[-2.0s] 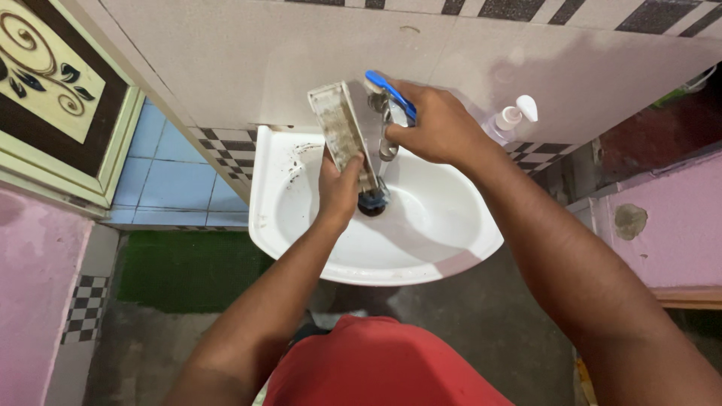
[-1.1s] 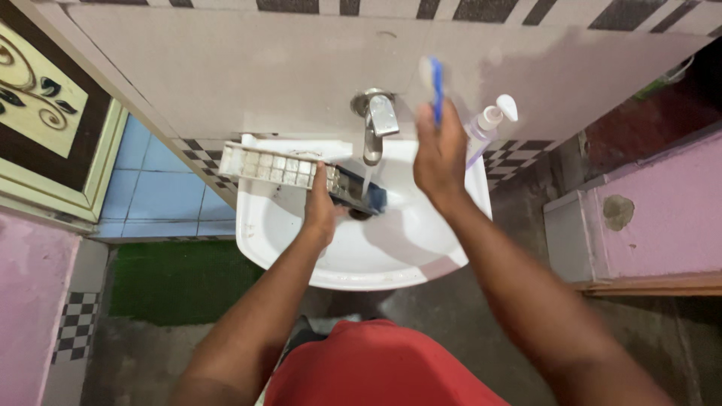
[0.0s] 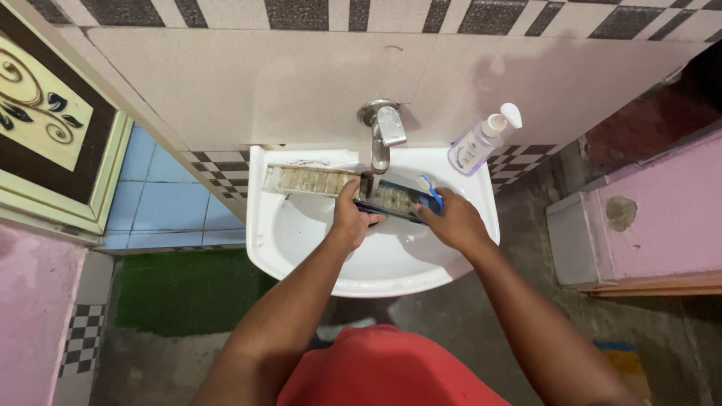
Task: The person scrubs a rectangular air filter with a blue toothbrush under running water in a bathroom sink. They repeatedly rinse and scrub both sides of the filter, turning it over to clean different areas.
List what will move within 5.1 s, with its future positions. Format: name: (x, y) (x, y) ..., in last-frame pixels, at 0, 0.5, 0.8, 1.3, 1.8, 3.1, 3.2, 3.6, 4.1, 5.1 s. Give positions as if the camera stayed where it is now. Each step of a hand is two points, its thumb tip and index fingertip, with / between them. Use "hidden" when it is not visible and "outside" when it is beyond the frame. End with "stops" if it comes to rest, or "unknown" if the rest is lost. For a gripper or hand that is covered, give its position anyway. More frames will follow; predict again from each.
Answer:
hinged white and blue filter: (361, 189) (367, 188) (369, 190) (382, 207) (399, 210) (386, 215) (375, 214) (347, 206) (339, 202) (347, 224)
blue toothbrush: (434, 194) (442, 197) (425, 200) (456, 203) (447, 196) (439, 190) (421, 191) (380, 182) (386, 183) (396, 219)
left hand: (355, 180)/(369, 178) (372, 178)/(374, 173) (384, 181)/(393, 179) (325, 194)/(333, 193) (362, 207)/(363, 207) (341, 193)/(347, 191) (331, 193)/(332, 189) (321, 200)/(311, 179) (301, 191)/(294, 171) (273, 201)/(266, 186)
right hand: (419, 209)/(437, 193) (424, 230)/(437, 200) (417, 236)/(425, 193) (443, 228)/(438, 196) (442, 202)/(440, 203) (432, 224)/(429, 197) (413, 215)/(410, 196) (380, 194)/(376, 189) (380, 206)/(383, 186) (391, 241)/(390, 215)

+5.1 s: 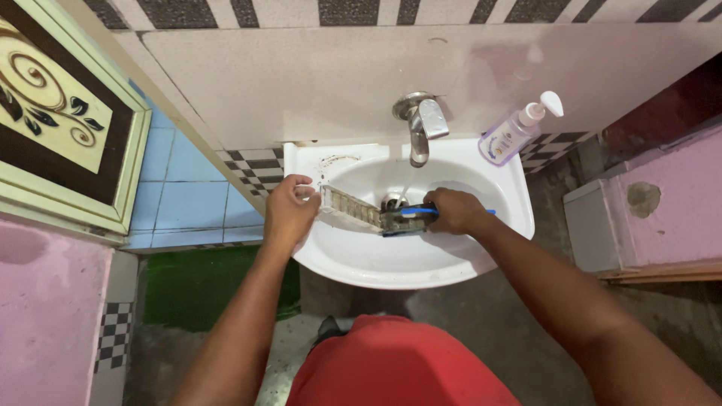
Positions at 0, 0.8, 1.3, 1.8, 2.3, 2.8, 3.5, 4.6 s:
blue toothbrush: (434, 211) (432, 221) (458, 226) (547, 175) (552, 169) (557, 172) (563, 173) (539, 184)
left hand: (318, 197)/(310, 182) (404, 152)/(392, 129) (459, 140)/(450, 135) (531, 120)/(567, 85) (527, 129)/(567, 90) (527, 128)/(566, 89) (525, 132)/(564, 88) (365, 241)/(367, 232)
right hand: (431, 232)/(428, 207) (420, 204)/(413, 216) (467, 236)/(455, 218) (552, 165)/(538, 147) (557, 158)/(540, 140) (561, 160)/(543, 143) (566, 161)/(548, 147) (542, 175)/(535, 158)

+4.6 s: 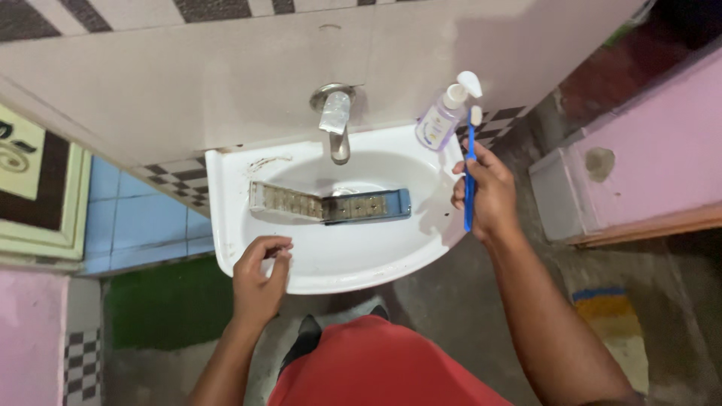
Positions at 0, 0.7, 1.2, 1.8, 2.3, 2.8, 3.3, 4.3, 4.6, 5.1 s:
hinged white and blue filter: (327, 208) (327, 208) (327, 208) (334, 212) (329, 218) (331, 229) stops
blue toothbrush: (470, 171) (472, 167) (462, 190) (321, 240) (314, 255) (258, 276) (240, 286) (227, 269) (222, 268) (218, 267)
left hand: (284, 251)/(287, 242) (280, 251)/(285, 241) (289, 244)/(291, 237) (265, 233)/(240, 185) (266, 266)/(239, 235) (257, 271)/(239, 235) (252, 267)/(240, 237) (244, 253)/(243, 237) stops
right hand: (471, 161)/(465, 143) (473, 156)/(467, 140) (462, 180)/(456, 162) (334, 254)/(331, 262) (319, 265)/(322, 247) (254, 285)/(254, 289) (240, 266)/(241, 270) (225, 290)/(227, 266) (225, 279)/(230, 266) (217, 273)/(224, 247)

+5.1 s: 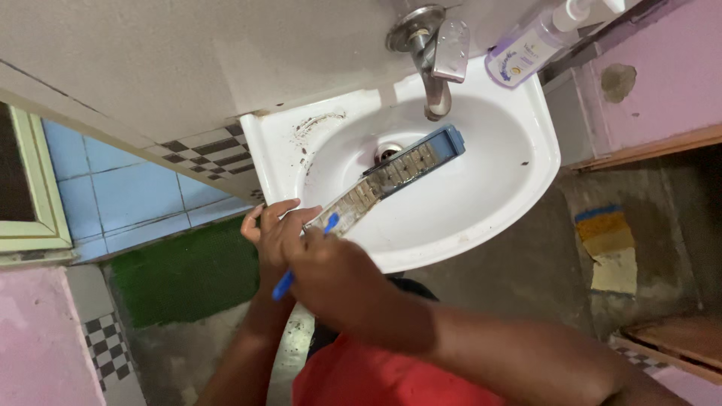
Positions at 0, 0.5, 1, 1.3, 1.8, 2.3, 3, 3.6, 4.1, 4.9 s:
blue toothbrush: (307, 256) (319, 249) (335, 245) (341, 241) (350, 228) (354, 213) (353, 236) (340, 251) (344, 241) (334, 237)
left hand: (329, 230)/(316, 213) (328, 229)/(319, 217) (335, 233)/(320, 213) (340, 242)/(320, 212) (339, 251)/(322, 218) (344, 250)/(321, 220) (344, 250)/(322, 218) (324, 239)/(323, 217) (343, 243)/(319, 214) (337, 244)/(328, 214)
right hand: (304, 263)/(309, 232) (325, 262)/(316, 233) (333, 258)/(330, 237) (340, 242)/(343, 224) (344, 241)/(345, 220) (351, 225)/(348, 205) (353, 241)/(345, 225) (337, 268)/(333, 251) (342, 249)/(342, 235) (341, 248)/(342, 229)

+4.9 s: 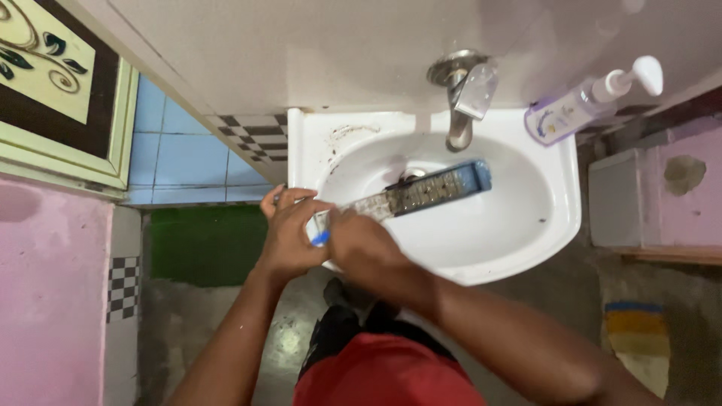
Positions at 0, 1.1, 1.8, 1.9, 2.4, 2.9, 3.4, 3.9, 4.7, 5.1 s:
hinged white and blue filter: (397, 200) (407, 202) (405, 199) (405, 203) (398, 199) (391, 203) (382, 207) stops
blue toothbrush: (331, 232) (345, 237) (347, 231) (349, 245) (378, 248) (355, 270) (339, 257) (344, 258) (340, 248) (366, 243)
left hand: (331, 239)/(331, 210) (340, 242)/(332, 211) (339, 236)/(333, 208) (339, 245)/(333, 209) (338, 248)/(326, 205) (323, 243)/(312, 208) (320, 244)/(309, 211) (320, 243)/(310, 210) (316, 240)/(310, 206) (316, 238)/(310, 207)
right hand: (334, 244)/(339, 228) (349, 246)/(345, 217) (344, 248)/(341, 227) (347, 255)/(345, 238) (389, 264)/(369, 249) (367, 293)/(357, 264) (353, 301)/(349, 266) (365, 310)/(351, 262) (349, 277)/(353, 255) (372, 264)/(376, 248)

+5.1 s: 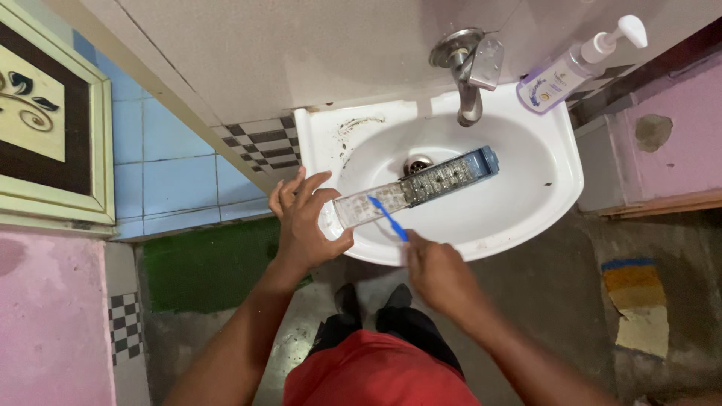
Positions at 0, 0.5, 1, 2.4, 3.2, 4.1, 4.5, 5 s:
hinged white and blue filter: (411, 191) (414, 190) (406, 189) (397, 186) (412, 183) stops
blue toothbrush: (397, 228) (402, 223) (370, 221) (395, 195) (354, 213) (357, 208) (359, 225) (366, 208)
left hand: (346, 231)/(337, 201) (349, 230)/(337, 195) (363, 223)/(342, 197) (357, 227)/(340, 200) (353, 219)/(349, 201) (358, 233)/(347, 203) (352, 229)/(346, 200) (359, 230)/(349, 202)
right hand: (408, 246)/(406, 232) (407, 247)/(407, 224) (382, 254)/(383, 219) (376, 191)/(385, 186) (339, 230)/(343, 217) (354, 232)/(351, 224) (354, 243)/(359, 228) (357, 219)/(356, 209)

